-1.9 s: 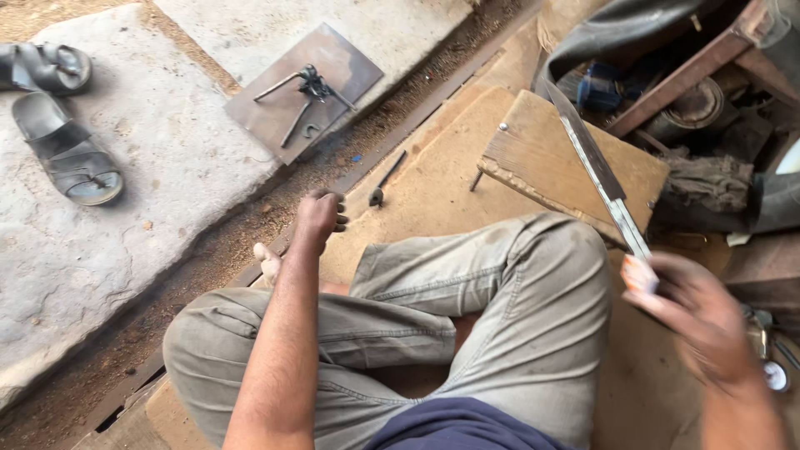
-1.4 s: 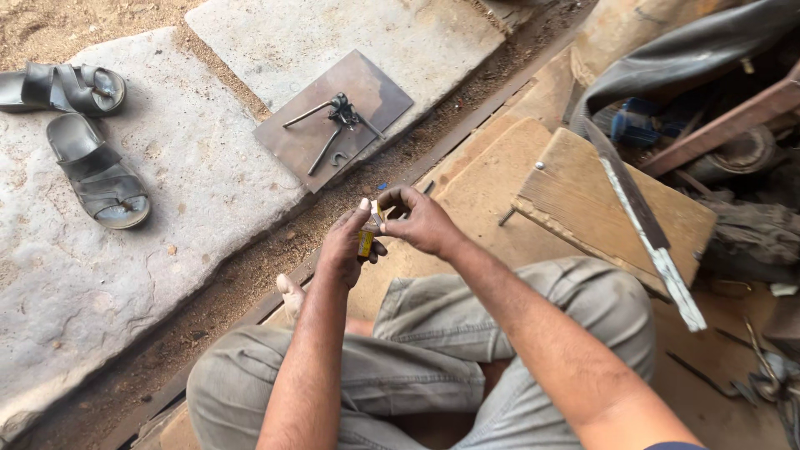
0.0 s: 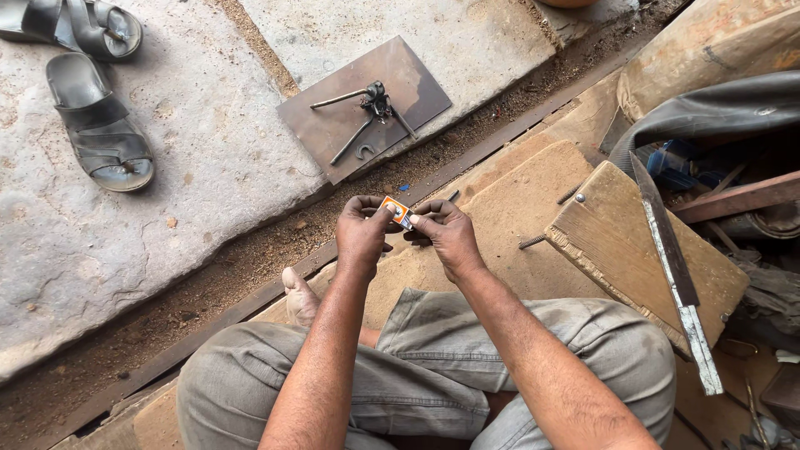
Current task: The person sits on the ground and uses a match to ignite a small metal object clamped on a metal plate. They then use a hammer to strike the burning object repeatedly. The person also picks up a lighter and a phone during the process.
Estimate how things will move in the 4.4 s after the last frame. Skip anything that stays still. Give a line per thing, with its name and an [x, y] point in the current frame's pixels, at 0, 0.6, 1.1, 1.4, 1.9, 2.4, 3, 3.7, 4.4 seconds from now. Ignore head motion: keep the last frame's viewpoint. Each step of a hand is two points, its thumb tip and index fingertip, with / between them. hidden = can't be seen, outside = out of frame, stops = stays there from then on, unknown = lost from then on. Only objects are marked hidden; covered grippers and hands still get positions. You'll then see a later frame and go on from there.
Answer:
orange and white matchbox: [396, 212] [397, 215] [388, 211] [382, 208] [387, 206] hidden hidden [344, 145] [339, 142]
matchstick: hidden hidden [414, 222] [423, 212] [418, 210] [423, 206] [412, 202] [382, 153] [386, 133]
left hand: [390, 205]/[382, 203] [396, 216]/[387, 208] [386, 219]/[379, 194] [383, 216]/[373, 191] [405, 218]/[381, 194] [393, 197]/[385, 194] [335, 142]/[333, 142] [343, 148]/[344, 144] [340, 144]/[319, 135]
right hand: [414, 217]/[416, 212] [408, 225]/[412, 228] [417, 224]/[423, 222] [428, 216]/[426, 209] [425, 211]/[421, 207] [425, 208]/[422, 199] [413, 200]/[413, 196] [390, 155]/[390, 148] [393, 131]/[396, 128]

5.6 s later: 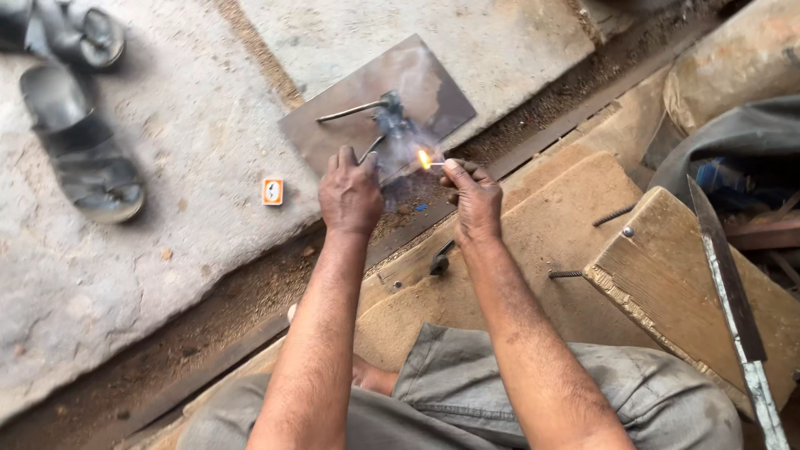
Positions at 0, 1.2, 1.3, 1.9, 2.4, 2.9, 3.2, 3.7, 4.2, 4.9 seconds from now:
matchstick: [438, 164] [412, 179] [411, 179] stops
left hand: [364, 168]/[370, 160] [391, 183]/[391, 181] [390, 183]/[391, 181] [389, 185]/[389, 181] [385, 183]/[380, 181] stops
right hand: [449, 164]/[453, 163] [422, 179]/[425, 177] [422, 180]/[425, 177] [418, 181]/[419, 180] stops

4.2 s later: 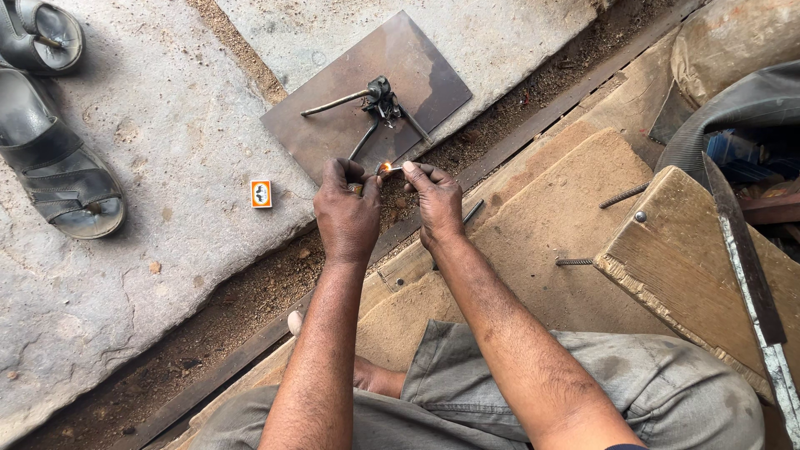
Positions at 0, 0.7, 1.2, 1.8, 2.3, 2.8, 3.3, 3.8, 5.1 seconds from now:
matchstick: [396, 169] [396, 167] [397, 167] [400, 163] [420, 148] [425, 149] [424, 148] [424, 148] [407, 109]
small yellow and dark tube: [355, 189] [356, 188] [355, 188] [360, 184] [352, 138] [352, 130] [349, 131] [331, 146] hidden
left hand: [375, 177]/[360, 175] [377, 177]/[362, 175] [376, 178]/[363, 175] [380, 172]/[370, 172] [371, 129]/[359, 127] [371, 119]/[355, 121] [367, 122]/[354, 121] [353, 131]/[341, 131] [326, 196]/[315, 194]
right hand: [408, 168]/[410, 168] [406, 168]/[408, 170] [408, 167]/[409, 168] [412, 162]/[413, 164] [432, 151]/[432, 155] [438, 150]/[437, 155] [435, 151]/[434, 156] [436, 149]/[435, 154] [419, 108]/[419, 113]

